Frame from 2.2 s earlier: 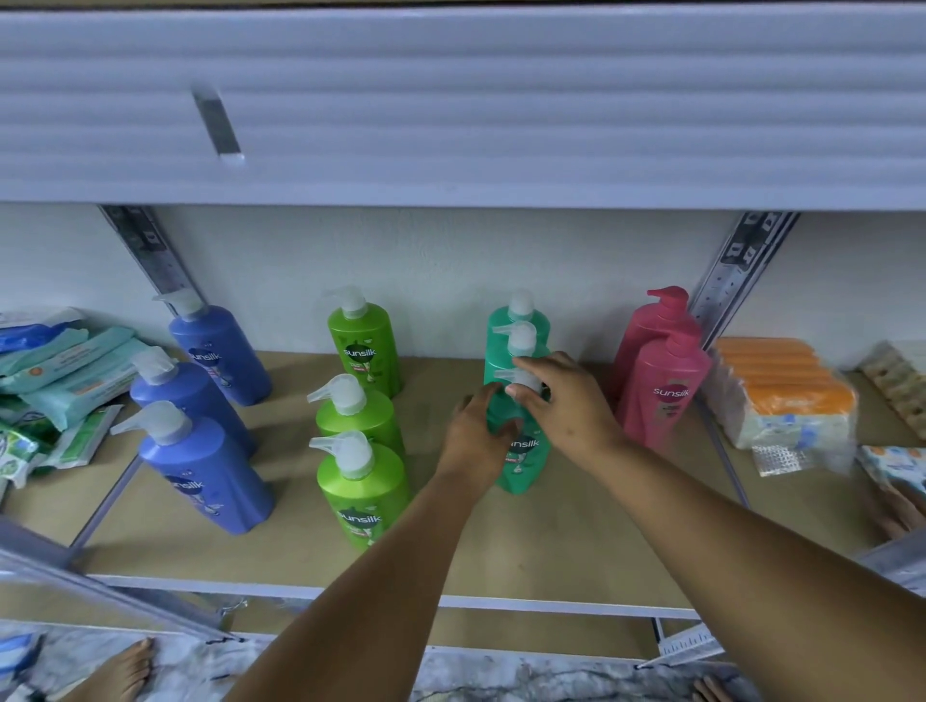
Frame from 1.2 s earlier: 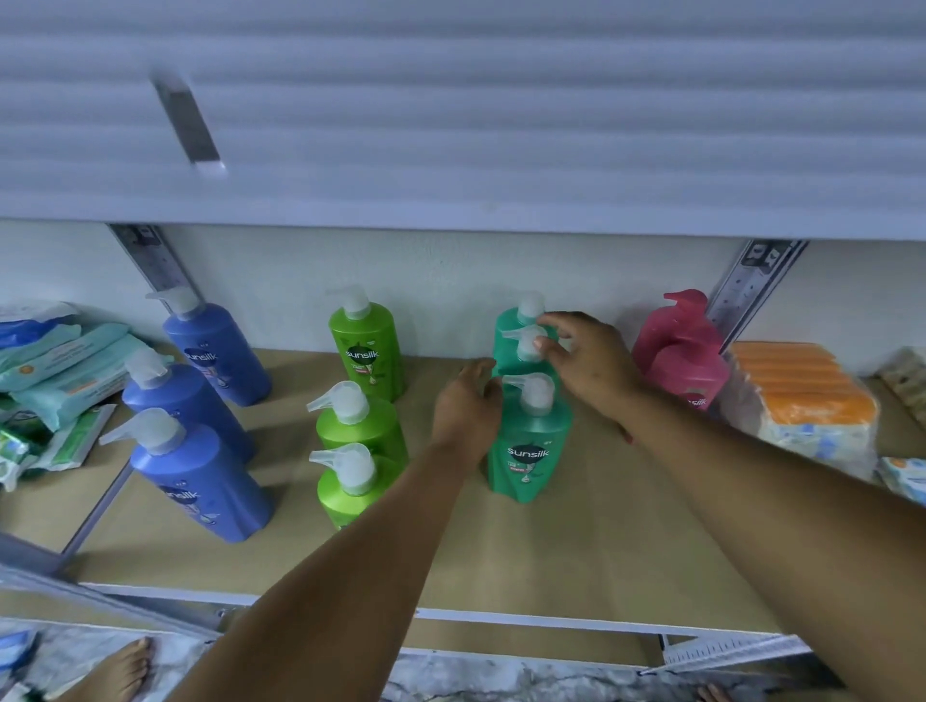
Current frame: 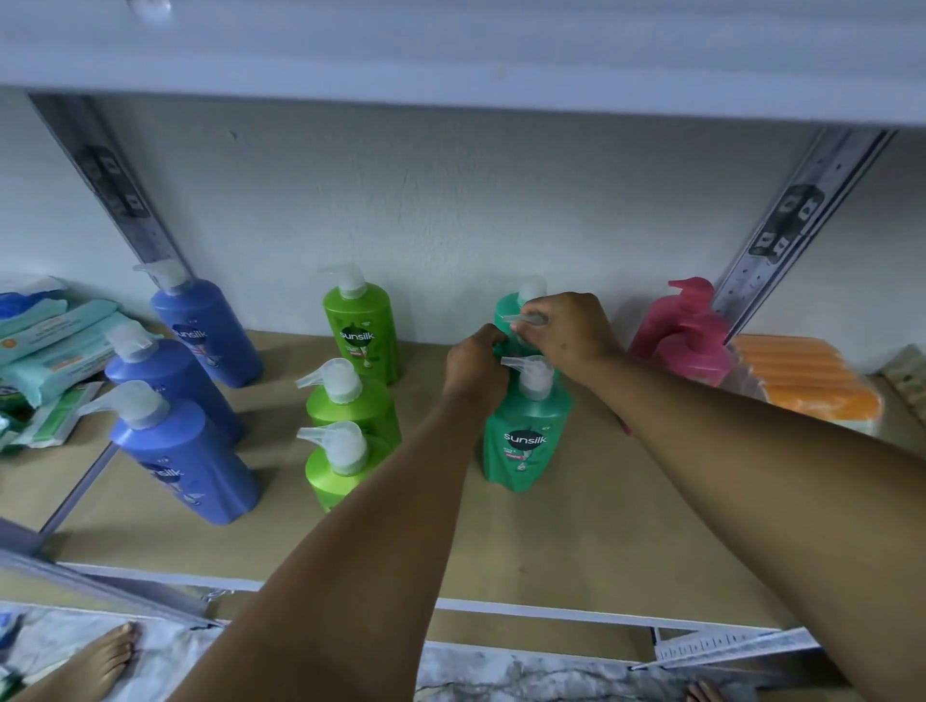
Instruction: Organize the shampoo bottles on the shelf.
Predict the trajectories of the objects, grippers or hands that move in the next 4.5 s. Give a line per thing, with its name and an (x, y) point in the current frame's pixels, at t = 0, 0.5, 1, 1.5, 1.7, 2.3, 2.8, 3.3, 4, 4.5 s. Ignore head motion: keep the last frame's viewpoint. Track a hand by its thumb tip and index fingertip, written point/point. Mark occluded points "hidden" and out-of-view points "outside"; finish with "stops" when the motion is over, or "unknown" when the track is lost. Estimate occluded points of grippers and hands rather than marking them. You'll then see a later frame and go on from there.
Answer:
lime green pump shampoo bottle: (353, 405) (353, 405) (353, 405) (338, 410) (339, 408) (324, 391) (322, 373) (312, 370) (299, 371) (289, 371)
left hand: (499, 347)/(506, 339) (480, 369)/(484, 340) (270, 402)/(276, 359) (333, 435)/(331, 380) (335, 433)/(336, 377) (328, 400)/(325, 358) (332, 369)/(325, 331) (325, 366)/(322, 327) (315, 362)/(318, 333) (316, 363)/(317, 336)
right hand: (513, 322)/(526, 327) (500, 325)/(511, 300) (386, 403)/(406, 360) (347, 416)/(368, 361) (348, 435)/(361, 377) (344, 406)/(351, 355) (332, 376)/(351, 331) (328, 369)/(349, 328) (309, 323)/(316, 302) (298, 322)/(315, 313)

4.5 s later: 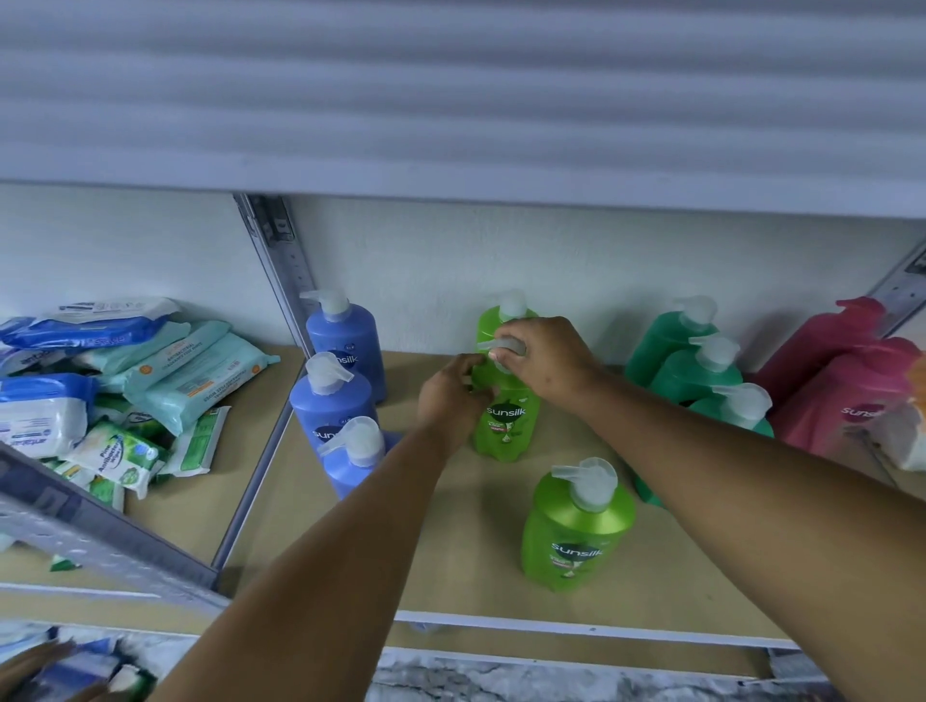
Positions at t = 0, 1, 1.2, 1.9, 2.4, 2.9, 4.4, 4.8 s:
lime green pump shampoo bottle: (505, 404) (506, 405) (508, 405) (503, 379) stops
lime green pump shampoo bottle: (576, 527) (576, 527) (576, 527) (575, 525) (555, 517) (512, 477) (508, 463) (507, 464)
left hand: (494, 390)/(487, 361) (494, 394)/(484, 365) (497, 406)/(486, 360) (573, 543)/(544, 466) (548, 529)/(528, 466) (505, 484)/(488, 432) (493, 458)/(481, 414) (496, 457)/(482, 417)
right hand: (491, 350)/(498, 340) (494, 357)/(501, 340) (498, 362)/(509, 318) (598, 547)/(592, 471) (571, 541)/(577, 472) (522, 494)/(528, 430) (494, 409)/(497, 385) (493, 408)/(501, 403)

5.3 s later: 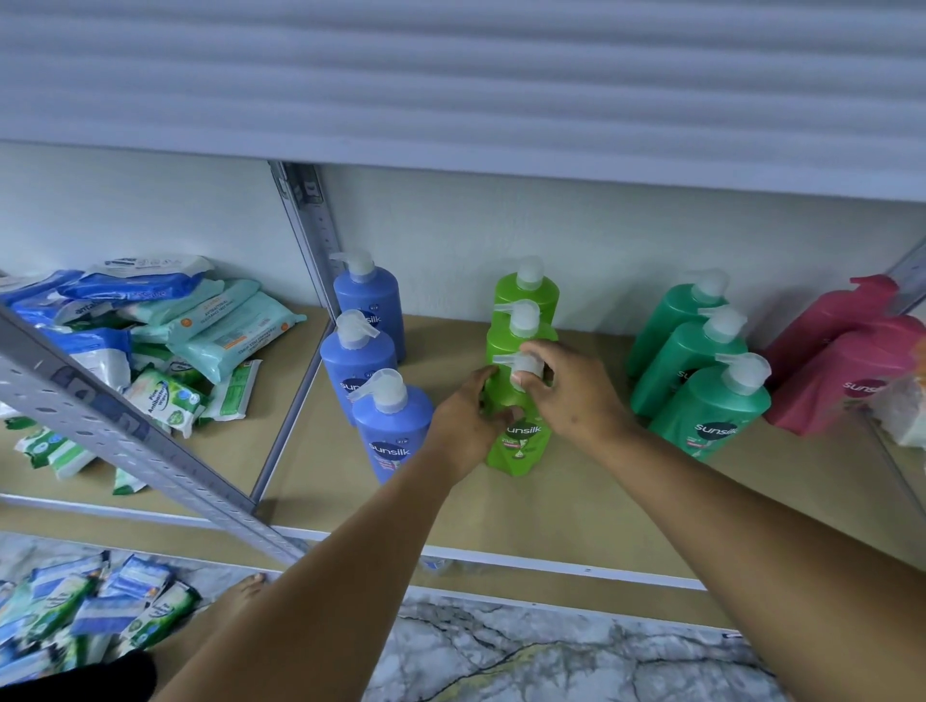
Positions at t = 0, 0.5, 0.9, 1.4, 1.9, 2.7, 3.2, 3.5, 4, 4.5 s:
left hand: (519, 409)/(496, 362) (525, 415)/(496, 364) (461, 442)/(458, 405) (319, 406)/(321, 393) (346, 367)/(323, 326) (349, 349)/(334, 315) (343, 345)/(328, 309) stops
right hand: (514, 374)/(520, 353) (512, 376)/(519, 354) (517, 396)/(520, 354) (405, 389)/(415, 343) (369, 363)/(373, 324) (356, 350)/(358, 316) (354, 345)/(355, 311) (368, 329)/(361, 281) (382, 310)/(323, 299) (358, 332)/(324, 289)

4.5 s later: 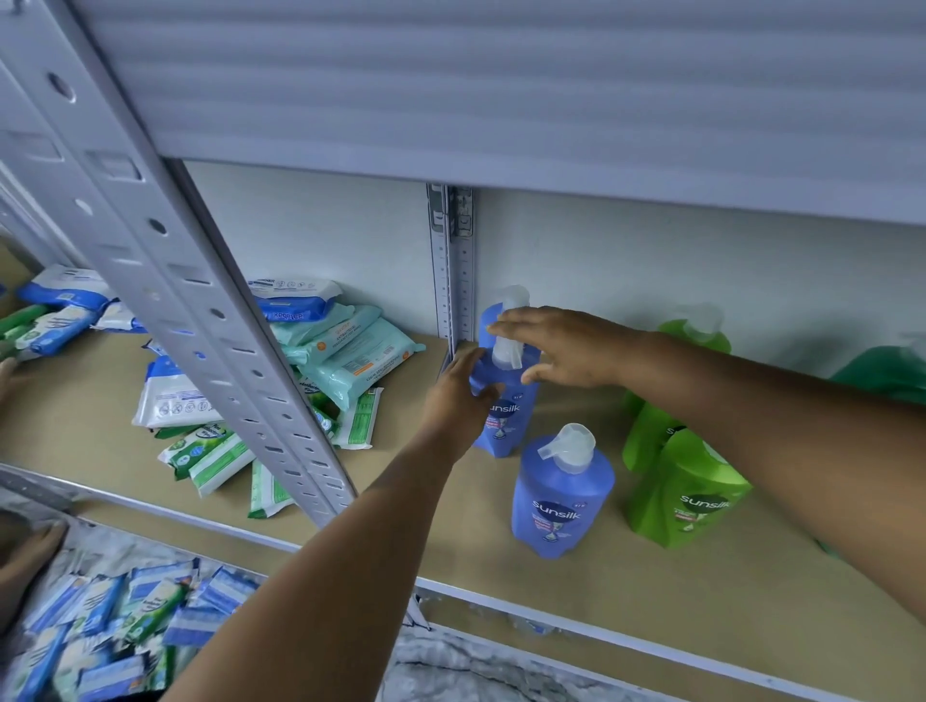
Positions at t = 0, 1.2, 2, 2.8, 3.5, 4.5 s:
right hand: (521, 376)/(487, 326) (503, 358)/(504, 343) (493, 348)/(510, 348) (497, 351)/(515, 352) (498, 365)/(512, 339) (532, 388)/(533, 362)

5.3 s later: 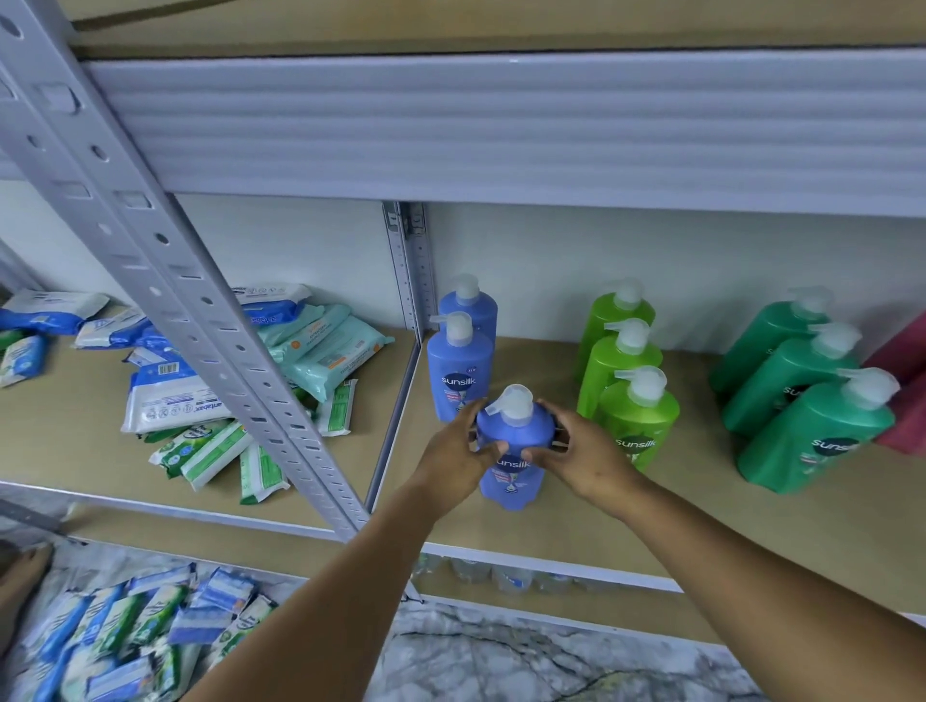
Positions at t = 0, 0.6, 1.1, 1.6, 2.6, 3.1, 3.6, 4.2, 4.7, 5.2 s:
blue pump shampoo bottle: (459, 368) (459, 368) (459, 368) (459, 368) (459, 368) (459, 368) (459, 368) (446, 339) stops
blue pump shampoo bottle: (514, 449) (463, 421) (459, 414) stops
left hand: (508, 444)/(493, 404) (454, 419)/(442, 379) (444, 408)/(440, 370) (436, 412)/(439, 372) (442, 406)/(434, 372) (443, 406)/(433, 371) (444, 406)/(438, 374) (426, 367)/(435, 331) stops
right hand: (517, 455)/(529, 403) (471, 425)/(468, 386) (463, 410)/(467, 376) (448, 382)/(448, 343) (438, 361)/(455, 351) (442, 368)/(456, 364) (441, 366)/(458, 366) (445, 326)/(453, 303) (444, 328)/(464, 335) (449, 327)/(456, 310)

